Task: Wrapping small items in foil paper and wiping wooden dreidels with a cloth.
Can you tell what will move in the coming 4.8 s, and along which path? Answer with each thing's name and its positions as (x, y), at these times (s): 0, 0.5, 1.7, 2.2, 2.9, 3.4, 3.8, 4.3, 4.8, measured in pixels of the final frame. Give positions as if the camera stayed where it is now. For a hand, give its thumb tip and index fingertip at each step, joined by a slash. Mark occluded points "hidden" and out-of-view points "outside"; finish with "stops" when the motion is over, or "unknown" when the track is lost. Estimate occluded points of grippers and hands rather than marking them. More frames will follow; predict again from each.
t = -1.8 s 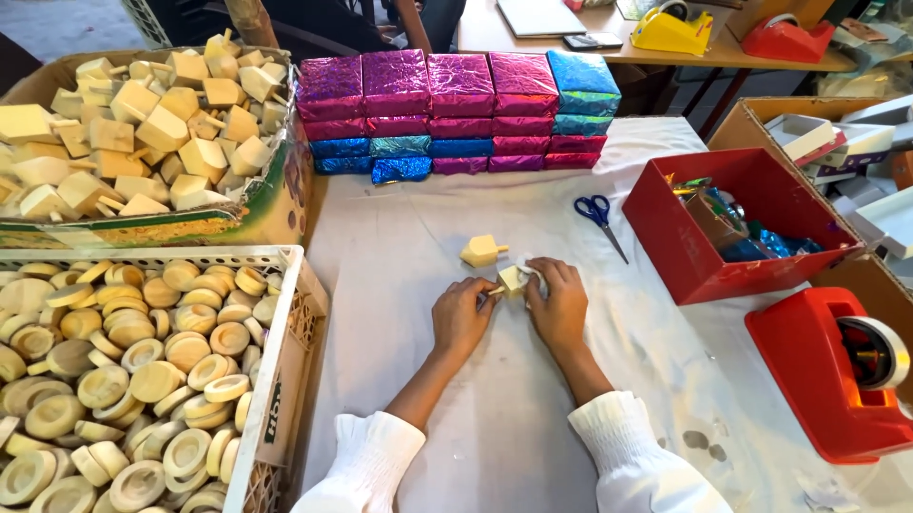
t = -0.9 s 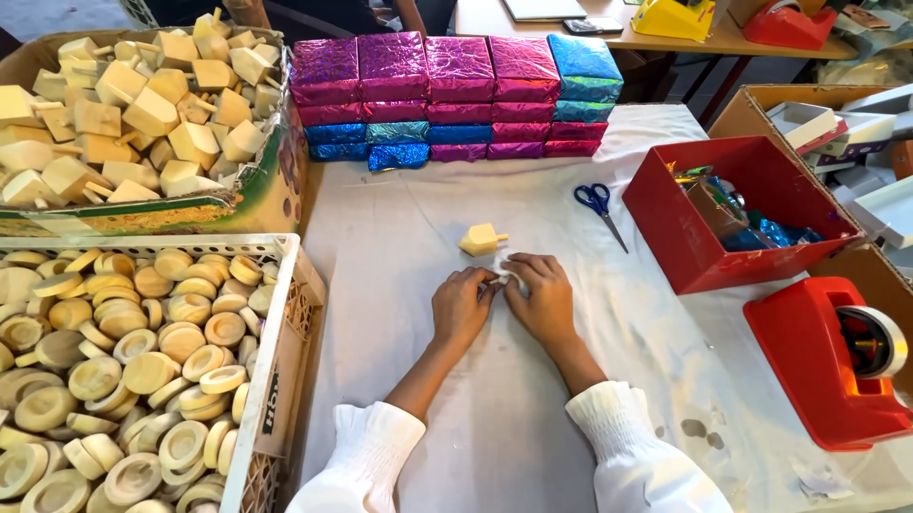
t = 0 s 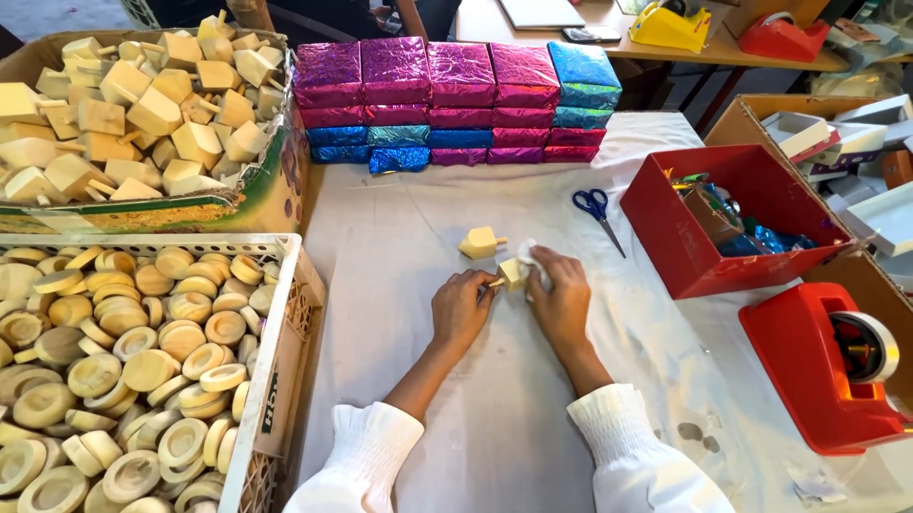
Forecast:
small white cloth: (529, 255) (524, 258) (499, 269) (498, 273) (504, 270) (498, 274) (516, 265) (524, 268) (506, 274)
right hand: (533, 270)/(533, 253) (528, 274)/(527, 253) (503, 285)/(499, 269) (505, 286)/(500, 271) (508, 282)/(505, 263) (504, 289)/(499, 273) (521, 278)/(518, 260) (528, 273)/(526, 257) (511, 278)/(508, 266)

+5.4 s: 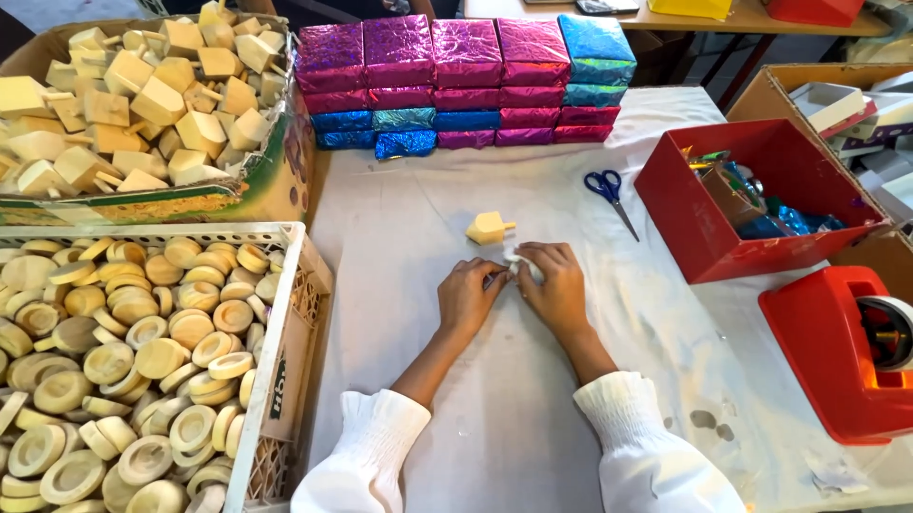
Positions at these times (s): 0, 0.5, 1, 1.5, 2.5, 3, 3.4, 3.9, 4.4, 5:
small white cloth: (518, 259) (537, 241) (546, 255) (539, 258) (542, 256) (512, 266) (543, 263) (541, 262) (531, 261) (544, 257)
right hand: (522, 265)/(518, 251) (544, 256)/(543, 241) (550, 255)/(549, 242) (542, 259)/(540, 249) (545, 258)/(545, 248) (514, 272)/(513, 255) (543, 264)/(541, 251) (544, 262)/(542, 249) (535, 266)/(535, 254) (547, 259)/(547, 249)

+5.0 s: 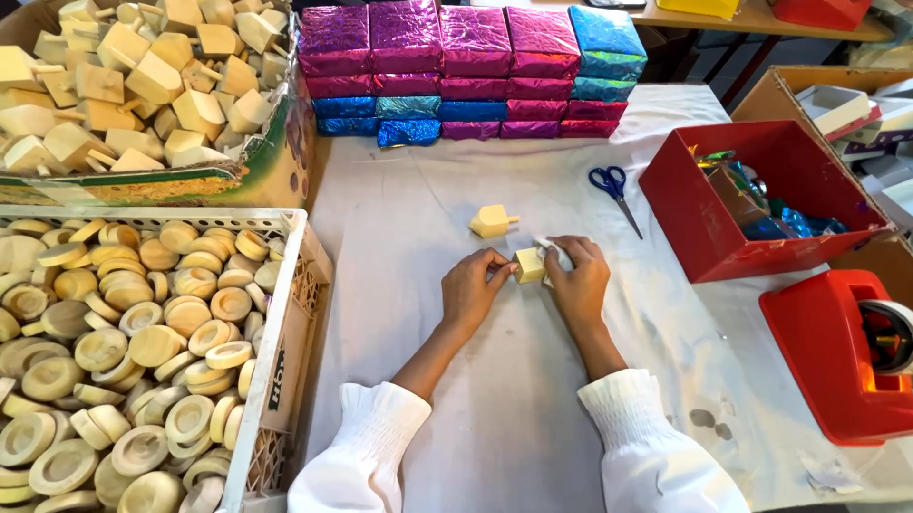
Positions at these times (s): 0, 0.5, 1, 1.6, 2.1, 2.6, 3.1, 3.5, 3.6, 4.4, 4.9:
wooden dreidel: (528, 265) (529, 265) (511, 265) (530, 264) (530, 262) (519, 266) (524, 262) (524, 256) (522, 256) (529, 276) (578, 245)
small white cloth: (549, 249) (549, 249) (512, 255) (543, 246) (547, 245) (518, 256) (526, 246) (544, 255) (548, 240) (538, 264) (601, 232)
left hand: (515, 265)/(504, 269) (523, 285)/(513, 276) (504, 272)/(497, 270) (520, 269)/(508, 268) (518, 270)/(514, 264) (504, 263)/(499, 262) (512, 260)/(503, 262) (512, 264)/(503, 261) (512, 264)/(503, 260) (515, 271)/(516, 266) (501, 250)/(483, 211)
right hand: (552, 251)/(552, 241) (550, 248)/(553, 237) (516, 262)/(514, 250) (546, 249)/(548, 240) (550, 247)/(552, 236) (521, 261)/(521, 247) (538, 255)/(541, 241) (545, 251)/(547, 241) (552, 245)/(555, 233) (522, 261)/(534, 251) (591, 227)/(602, 227)

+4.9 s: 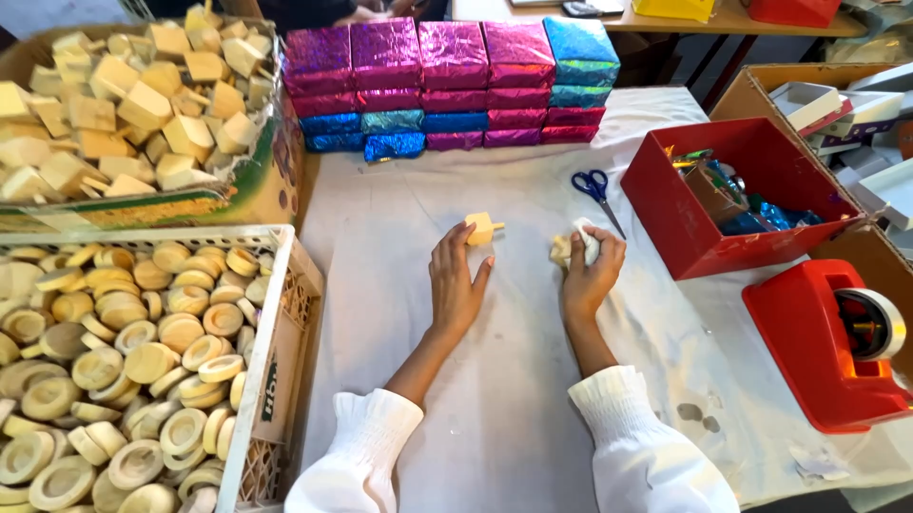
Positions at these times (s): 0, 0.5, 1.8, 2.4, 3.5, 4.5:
wooden dreidel: (478, 228) (477, 230) (512, 275) (511, 276) (513, 268) (514, 267)
small white cloth: (586, 238) (588, 237) (514, 265) (507, 260) (523, 251) (525, 250)
left hand: (490, 261)/(470, 224) (490, 240)/(461, 222) (495, 275)/(494, 264) stops
right hand: (577, 233)/(587, 232) (576, 235)/(588, 230) (519, 276)/(520, 263) (514, 271)/(511, 257) (527, 259)/(527, 248) (528, 258)/(530, 248)

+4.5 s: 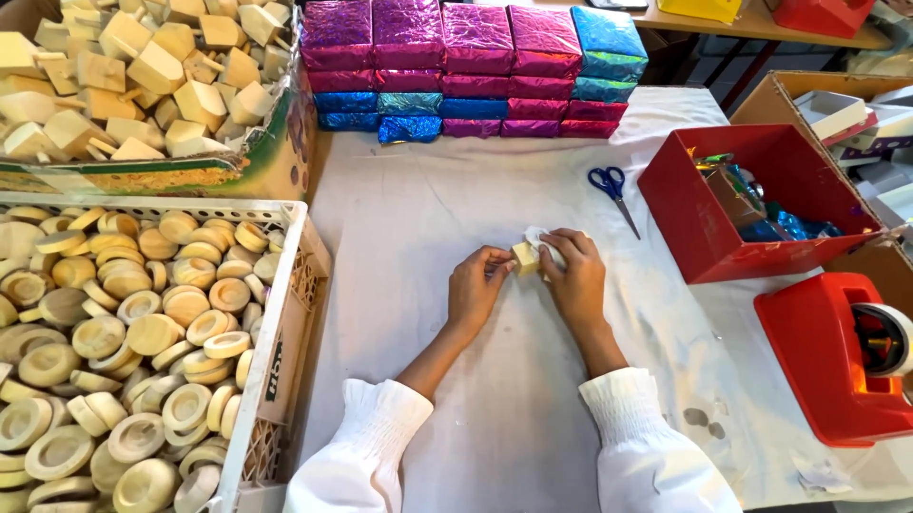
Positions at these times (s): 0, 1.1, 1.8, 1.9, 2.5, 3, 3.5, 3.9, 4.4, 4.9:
small white cloth: (539, 239) (521, 243) (538, 236) (536, 229) (522, 237) (518, 241) (536, 241) (534, 242) (511, 250) (509, 250)
left hand: (512, 263)/(507, 257) (507, 264)/(503, 252) (508, 262)/(491, 232) (506, 261)/(489, 230) (504, 266)/(495, 234) (502, 264)/(495, 235) (508, 264)/(497, 240) stops
right hand: (542, 248)/(545, 238) (524, 254)/(523, 240) (542, 248)/(545, 235) (541, 245)/(544, 229) (529, 251)/(530, 236) (526, 253)/(525, 238) (540, 252)/(540, 239) (539, 251)/(538, 241) (515, 260)/(511, 245) (515, 263)/(510, 245)

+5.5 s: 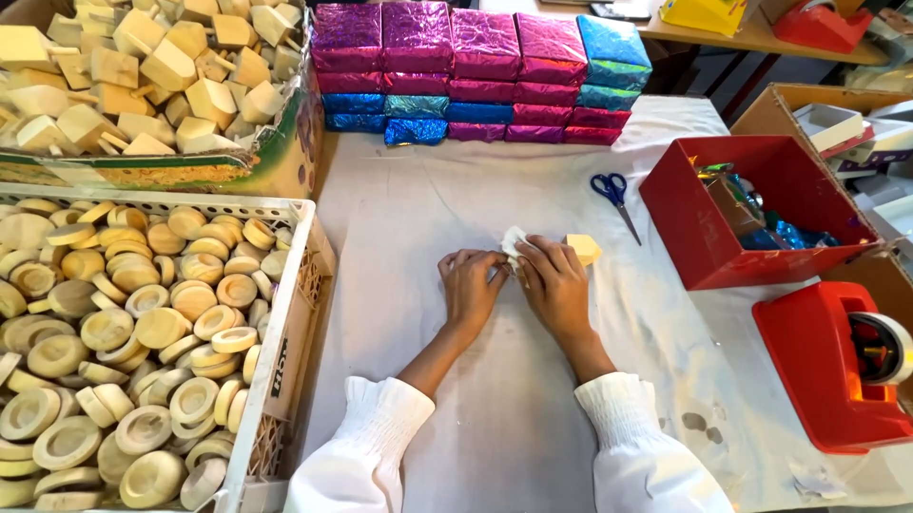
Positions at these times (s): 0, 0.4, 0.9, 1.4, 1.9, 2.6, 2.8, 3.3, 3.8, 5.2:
small white cloth: (515, 244) (525, 242) (512, 251) (535, 239) (525, 250) (536, 242) (510, 252) (528, 240) (521, 245) (514, 249)
left hand: (508, 270)/(506, 263) (513, 269)/(507, 267) (506, 272)/(503, 264) (512, 266)/(507, 266) (512, 271)/(509, 265) (512, 272)/(509, 248) (506, 273)/(503, 248) (513, 269)/(505, 247) (514, 272)/(498, 234) (507, 263)/(495, 239)
right hand: (521, 260)/(519, 245) (533, 253)/(531, 239) (519, 265)/(513, 251) (543, 254)/(541, 239) (532, 255)/(533, 243) (540, 253)/(541, 240) (518, 269)/(513, 255) (536, 255)/(536, 240) (530, 266)/(527, 248) (525, 256)/(522, 241)

